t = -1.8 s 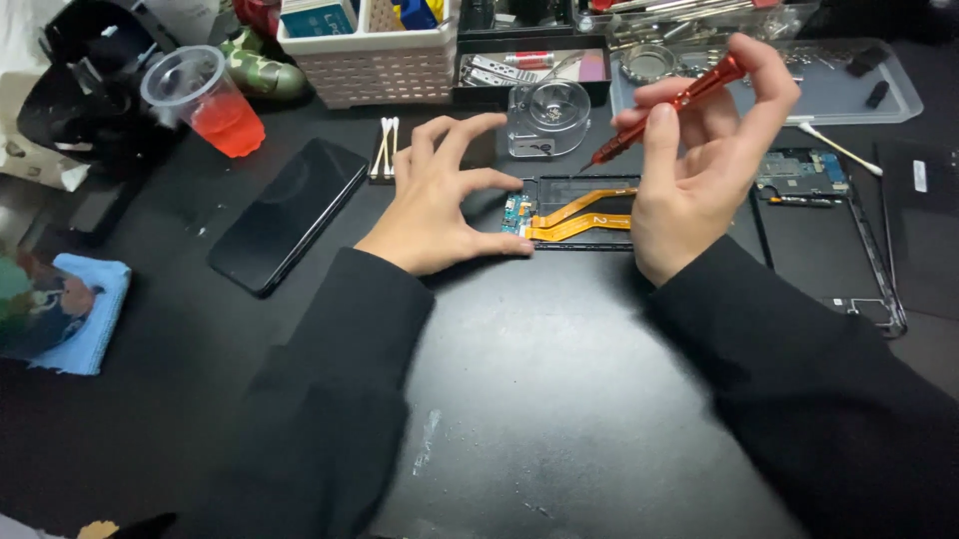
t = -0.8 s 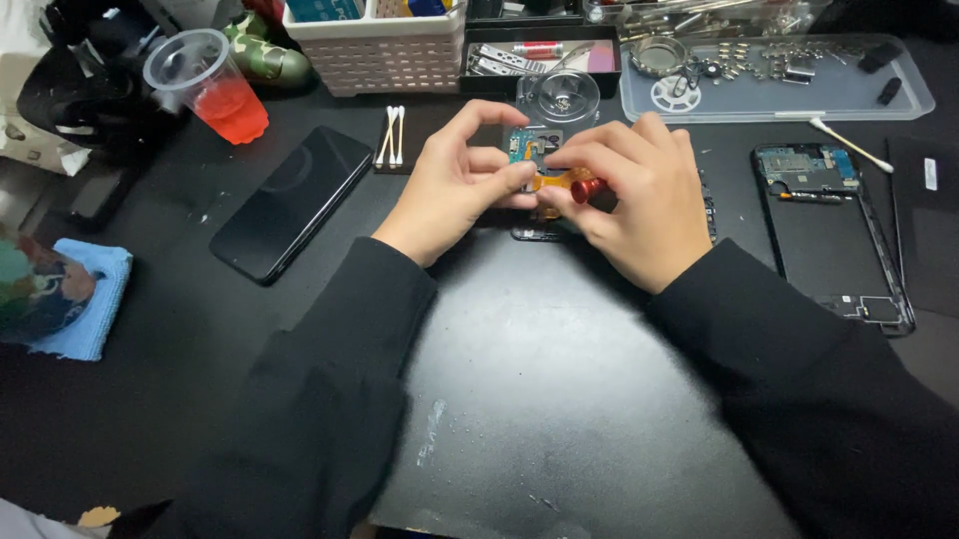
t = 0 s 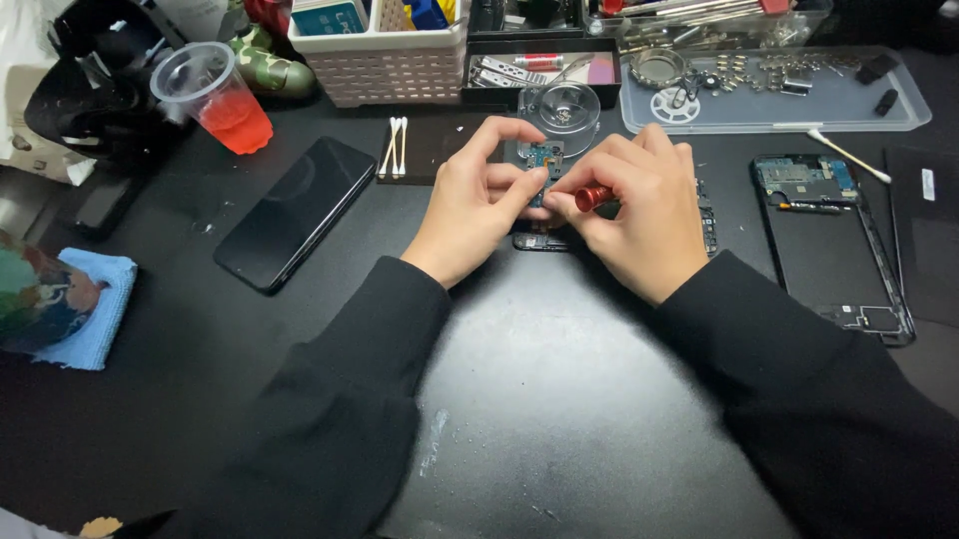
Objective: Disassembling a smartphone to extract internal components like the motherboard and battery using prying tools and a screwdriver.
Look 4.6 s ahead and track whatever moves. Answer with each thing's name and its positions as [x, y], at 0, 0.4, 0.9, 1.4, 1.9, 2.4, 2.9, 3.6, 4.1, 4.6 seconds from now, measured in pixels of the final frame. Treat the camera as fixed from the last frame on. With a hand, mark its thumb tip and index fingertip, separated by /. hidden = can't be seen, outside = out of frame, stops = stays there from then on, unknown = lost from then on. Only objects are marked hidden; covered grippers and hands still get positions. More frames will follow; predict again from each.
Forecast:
red precision screwdriver: [590, 198] [596, 201] [593, 202] [589, 222] [623, 226] [775, 98] [741, 125] [647, 140] [628, 158] [617, 182]
small blue circuit board: [539, 168] [543, 163] [551, 168] [551, 167] [548, 165] [532, 155] [532, 152] [563, 154] [561, 159] [564, 151]
orange flex cable: hidden hidden hidden [592, 206] [620, 194] [656, 140] [655, 142] [637, 143] [615, 143] [615, 143]
left hand: [544, 175]/[541, 148] [551, 173]/[546, 146] [560, 176]/[553, 153] [561, 174]/[552, 155] [555, 159]/[543, 141] [537, 146]/[524, 130] [527, 141]/[524, 122] [552, 159]/[554, 123] [554, 168]/[555, 139] [564, 173]/[562, 145]
right hand: [552, 196]/[570, 203] [556, 181]/[565, 193] [571, 188]/[578, 204] [576, 195]/[585, 205] [587, 175]/[585, 187] [726, 128]/[733, 141] [707, 131]/[741, 138] [584, 136]/[585, 151] [580, 148]/[587, 142] [583, 157]/[581, 162]

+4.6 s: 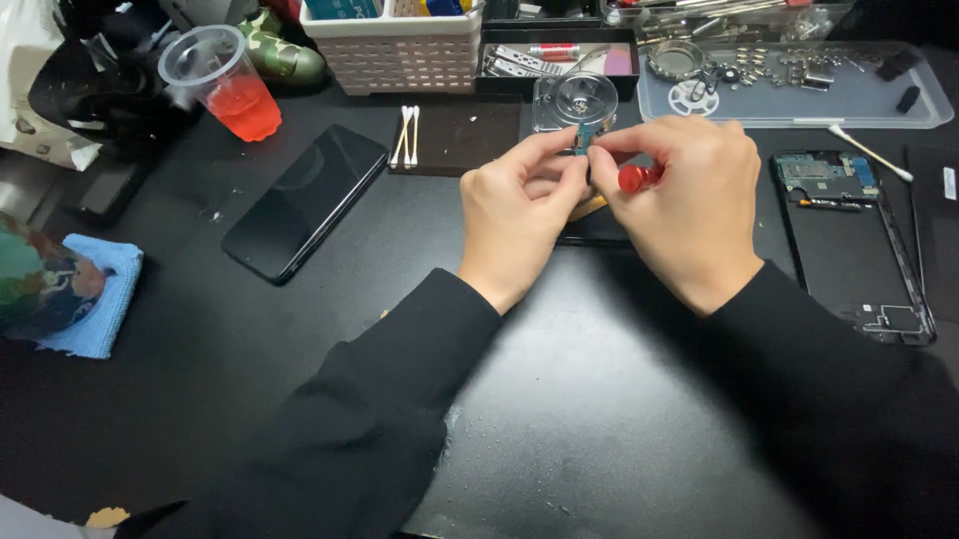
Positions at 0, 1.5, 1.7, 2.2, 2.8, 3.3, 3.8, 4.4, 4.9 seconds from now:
red precision screwdriver: [637, 177] [659, 146] [663, 141] [676, 110] [736, 97] [776, 86] [801, 76] [792, 66] [726, 120]
black phone display chassis: [620, 216] [620, 216] [620, 216] [620, 216] [620, 216] [634, 216] [638, 217] [639, 220] [645, 229]
small blue circuit board: [583, 144] [561, 133] [564, 133] [599, 148] [639, 123] [679, 115] [677, 79] [676, 89] [655, 158]
left hand: [583, 166]/[581, 138] [555, 143]/[552, 123] [559, 144]/[554, 122] [582, 151]/[587, 133] [603, 190]/[591, 137] [596, 264]/[584, 144] [596, 260]/[589, 153] [599, 265]/[592, 162] [599, 274]/[596, 159]
right hand: [602, 151]/[600, 156] [635, 157]/[661, 184] [638, 147]/[648, 163] [617, 106]/[596, 112] [659, 121]/[667, 127] [697, 110]/[712, 118] [688, 92]/[723, 77] [701, 82]/[713, 79] [676, 145]/[694, 155]

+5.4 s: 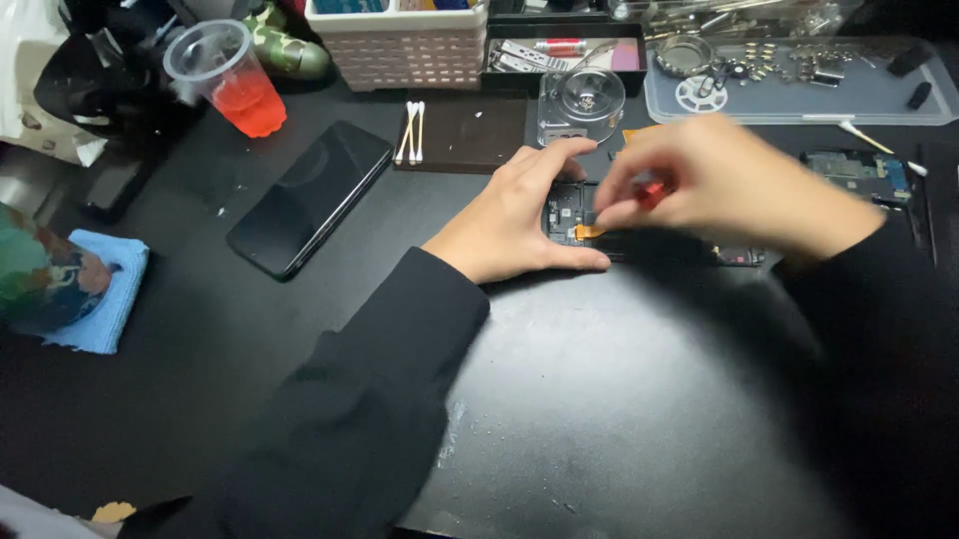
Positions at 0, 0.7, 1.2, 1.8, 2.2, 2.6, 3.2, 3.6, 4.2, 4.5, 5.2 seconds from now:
red precision screwdriver: [650, 193] [612, 211] [616, 205] [615, 205] [664, 161] [650, 196] [720, 133] [700, 153] [745, 101] [877, 62] [815, 176]
orange flex cable: [593, 231] [586, 232] [581, 233] [584, 234] [609, 222] [609, 237] [676, 150] [667, 168] [687, 177] stops
left hand: [605, 269]/[596, 148] [606, 272]/[599, 147] [607, 271]/[599, 149] [608, 271]/[599, 150] [604, 271]/[596, 150] [604, 272]/[595, 150] [605, 267]/[597, 154] [602, 282]/[603, 168] [602, 282]/[602, 167] [603, 281]/[610, 161] [599, 283]/[607, 170]
right hand: [602, 225]/[608, 213] [592, 242]/[587, 233] [586, 242]/[589, 238] [589, 246]/[594, 243] [613, 214]/[627, 213] [630, 236]/[632, 236] [709, 164]/[717, 161] [698, 170]/[703, 172] [727, 123]/[722, 117] [855, 53]/[826, 44] [837, 125]/[881, 82]

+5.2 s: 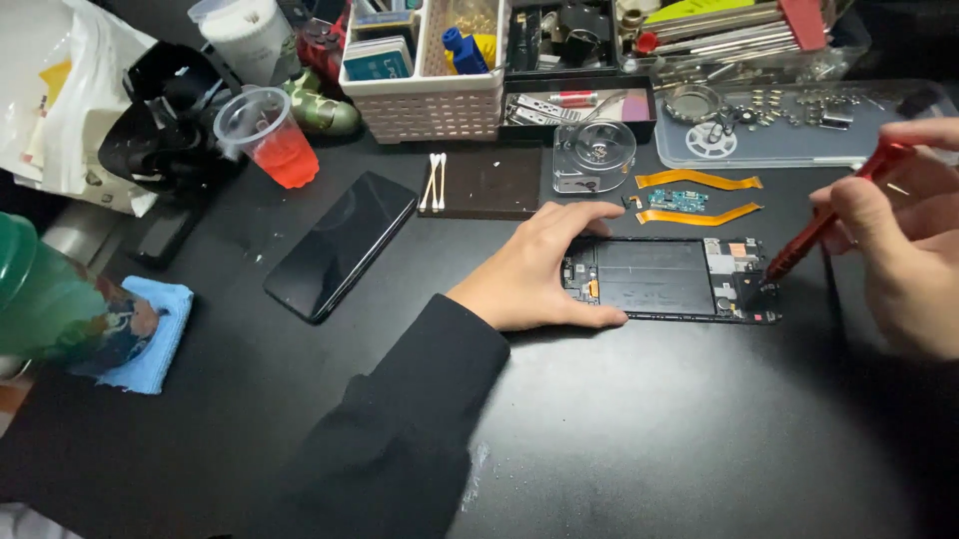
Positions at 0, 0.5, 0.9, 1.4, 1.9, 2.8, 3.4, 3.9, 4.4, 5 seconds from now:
red precision screwdriver: [829, 217] [782, 272] [778, 264] [768, 267] [885, 219] [857, 232] [844, 234] [830, 236] [876, 226] [926, 214]
black phone display chassis: [668, 279] [668, 277] [668, 275] [670, 277] [672, 276] [681, 272] [680, 273] [680, 272] [680, 284] [683, 298]
left hand: [619, 322]/[624, 214] [621, 321]/[623, 215] [621, 322]/[624, 217] [621, 322]/[623, 217] [620, 321]/[623, 218] [630, 314]/[642, 212] [627, 315]/[639, 214] [629, 315]/[636, 219] [625, 322]/[637, 225] [622, 335]/[643, 236]
right hand: [847, 170]/[887, 130] [729, 323]/[737, 310] [718, 311]/[744, 319] [711, 300]/[745, 324] [813, 248]/[814, 244] [792, 271]/[795, 264] [770, 274]/[792, 272] [764, 275]/[791, 277] unknown

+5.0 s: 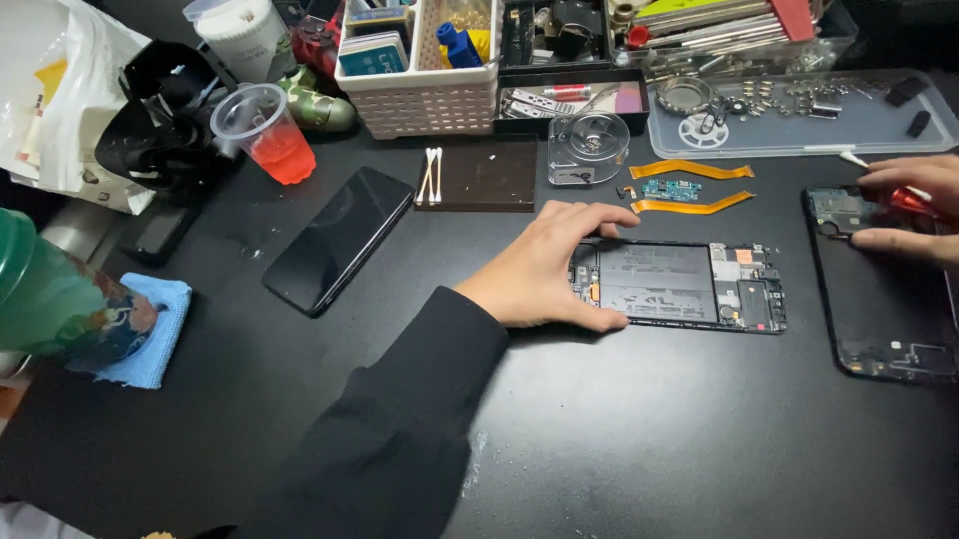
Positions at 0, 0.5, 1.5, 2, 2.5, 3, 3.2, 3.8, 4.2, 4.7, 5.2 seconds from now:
red precision screwdriver: [914, 202] [900, 200] [886, 159] [778, 186] [752, 196] [778, 185] [779, 187] [760, 212] [798, 195] [781, 193] [903, 152]
black plastic phone midframe: [886, 284] [853, 303] [804, 282] [569, 287] [610, 287] [636, 294] [629, 303] [635, 308] [633, 294] [642, 305] [615, 272]
phone motherboard with metal shields: [860, 211] [858, 232] [844, 197] [591, 232] hidden hidden hidden hidden hidden hidden hidden
left hand: [619, 324]/[637, 227] [615, 324]/[635, 225] [694, 231]/[704, 193] [675, 222]/[686, 250] [568, 252]/[571, 207] [646, 264]/[622, 186] [663, 219]/[643, 202] [636, 207]/[621, 231] [620, 194]/[609, 220] [637, 201]/[637, 210] [581, 176]/[582, 195]
right hand: [862, 246]/[862, 181] [857, 280]/[856, 190] [819, 233]/[859, 132] [722, 225]/[721, 155] [696, 192]/[686, 191] [711, 193]/[705, 207] [715, 199]/[709, 219] [715, 204]/[705, 230] [744, 190]/[729, 214] [718, 196]/[714, 217] [836, 149]/[837, 169]

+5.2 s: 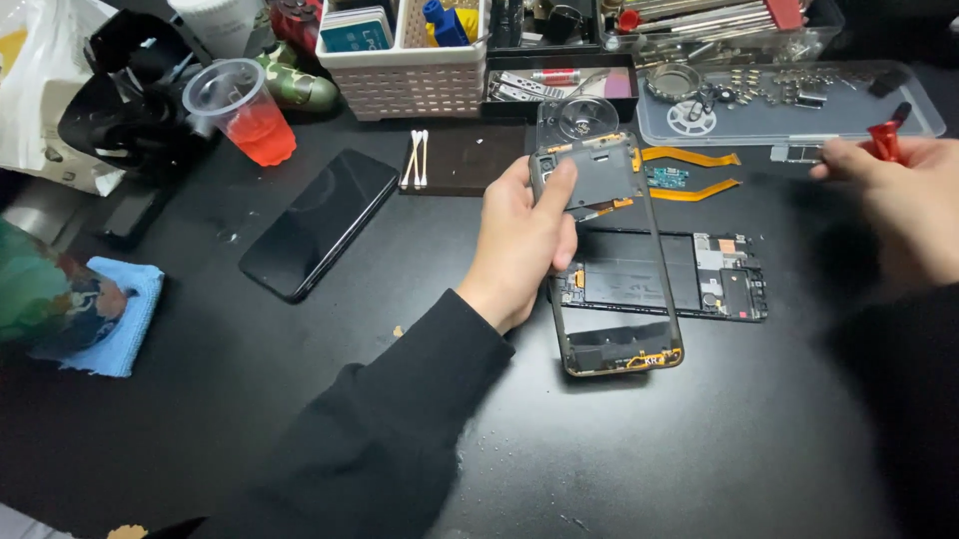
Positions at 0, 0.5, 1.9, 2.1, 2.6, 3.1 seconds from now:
red precision screwdriver: [887, 144] [877, 140] [744, 197] [805, 171] [858, 155] [931, 197]
black plastic phone midframe: [607, 256] [618, 270] [712, 199] [778, 167] [821, 149] [898, 156]
left hand: [571, 162]/[571, 182] [593, 175]/[602, 177] [588, 174]/[596, 163] [594, 176]/[616, 167] [595, 182]/[615, 174] [593, 186]/[617, 174]
right hand: [822, 140]/[822, 160] [816, 137]/[824, 150] [641, 241]/[765, 144] [700, 196]/[818, 142] [739, 171]/[838, 158] [932, 137]/[861, 112]

